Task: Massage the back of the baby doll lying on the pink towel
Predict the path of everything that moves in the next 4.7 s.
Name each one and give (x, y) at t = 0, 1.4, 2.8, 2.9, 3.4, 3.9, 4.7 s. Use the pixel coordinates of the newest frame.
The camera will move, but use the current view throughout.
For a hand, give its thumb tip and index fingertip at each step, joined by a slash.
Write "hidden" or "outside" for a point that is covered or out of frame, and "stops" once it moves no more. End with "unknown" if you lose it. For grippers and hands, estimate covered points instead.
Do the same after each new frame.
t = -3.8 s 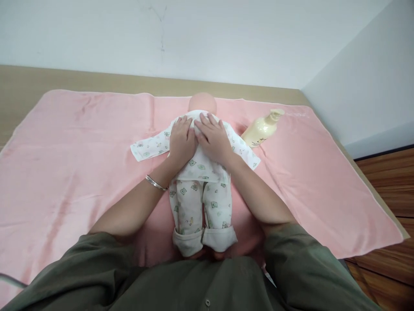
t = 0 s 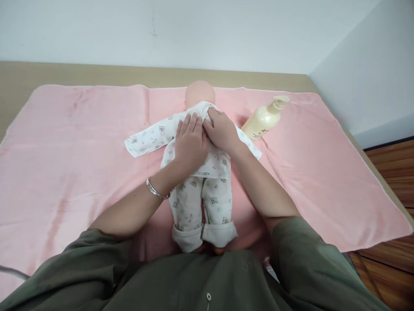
right hand: (205, 117)/(203, 117) (200, 122)/(202, 116) (198, 126)/(204, 118) (199, 126)/(202, 119) (202, 120)/(205, 112) (205, 120)/(202, 103) (204, 119)/(200, 104)

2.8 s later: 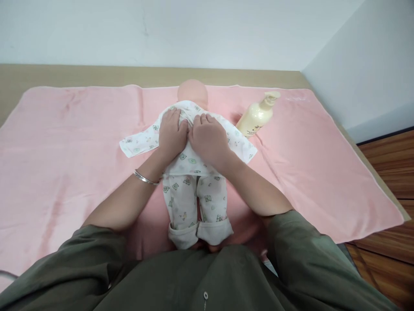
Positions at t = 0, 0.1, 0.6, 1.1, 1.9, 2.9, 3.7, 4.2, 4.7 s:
left hand: (184, 118)/(183, 109) (185, 118)/(186, 112) (191, 123)/(188, 110) (184, 121)/(184, 110) (184, 121)/(185, 110) (185, 122)/(181, 108) (227, 64)/(249, 68) (229, 80)/(243, 83) (169, 68)/(188, 58)
right hand: (192, 125)/(198, 116) (193, 124)/(196, 117) (196, 118)/(199, 110) (198, 118)/(196, 101) (197, 117)/(193, 102) (195, 115)/(188, 107) (241, 82)/(241, 83) (243, 83)/(241, 93) (240, 80)/(241, 95)

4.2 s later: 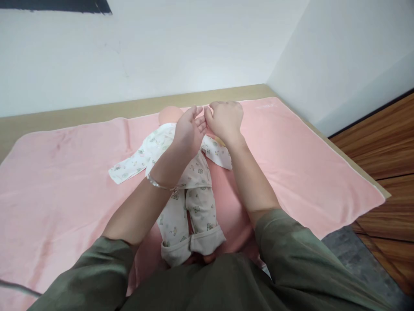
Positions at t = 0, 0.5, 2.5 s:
left hand: (194, 105)/(207, 104) (137, 107)/(152, 97) (73, 100)/(154, 82)
right hand: (208, 105)/(211, 111) (206, 102)/(212, 113) (155, 136)/(149, 80)

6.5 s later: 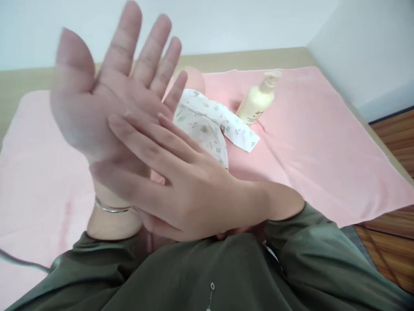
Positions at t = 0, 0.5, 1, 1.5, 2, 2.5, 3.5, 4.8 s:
baby doll in white patterned pajamas: (204, 143) (204, 143) (194, 153) stops
left hand: (99, 61)/(172, 15) (83, 59)/(173, 52) (138, 84)/(166, 96) (171, 110)/(177, 104) (171, 111)/(177, 104) (171, 111)/(177, 104) (179, 108)/(182, 103) (183, 109)/(184, 110)
right hand: (137, 184)/(100, 153) (169, 113)/(159, 88) (178, 138)/(169, 129) (184, 120)/(188, 100) (189, 112)/(191, 96) (192, 110)/(189, 96) (186, 124)/(187, 105) (194, 111)/(198, 110)

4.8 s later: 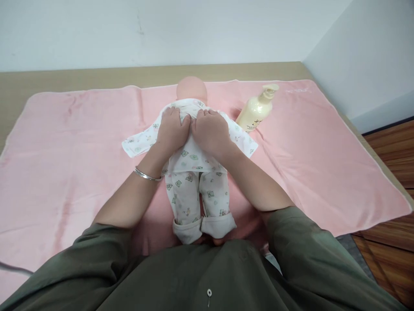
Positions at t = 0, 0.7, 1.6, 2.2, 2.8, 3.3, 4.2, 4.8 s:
left hand: (185, 115)/(186, 115) (188, 117)/(185, 108) (185, 117)/(186, 125) (188, 117)/(188, 112) (187, 116)/(190, 118) (186, 116)/(184, 109) (187, 118)/(183, 107) (182, 115)/(186, 112)
right hand: (195, 117)/(199, 116) (196, 115)/(199, 105) (194, 117)/(196, 107) (195, 116)/(198, 103) (197, 112)/(198, 109) (194, 118)/(195, 113) (196, 115)/(199, 101) (193, 123)/(196, 110)

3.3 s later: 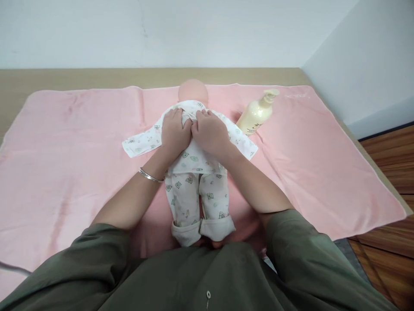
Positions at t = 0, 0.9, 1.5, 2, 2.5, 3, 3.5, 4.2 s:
left hand: (187, 117)/(185, 111) (189, 120)/(185, 109) (184, 117)/(188, 114) (181, 118)/(188, 116) (188, 122)/(189, 111) (195, 128)/(192, 111) (186, 118)/(188, 111) unknown
right hand: (195, 120)/(196, 115) (197, 117)/(200, 103) (195, 125)/(198, 113) (191, 129)/(197, 113) (198, 118)/(202, 106) (200, 117)/(205, 102) (194, 123)/(196, 109) (191, 122)/(197, 105)

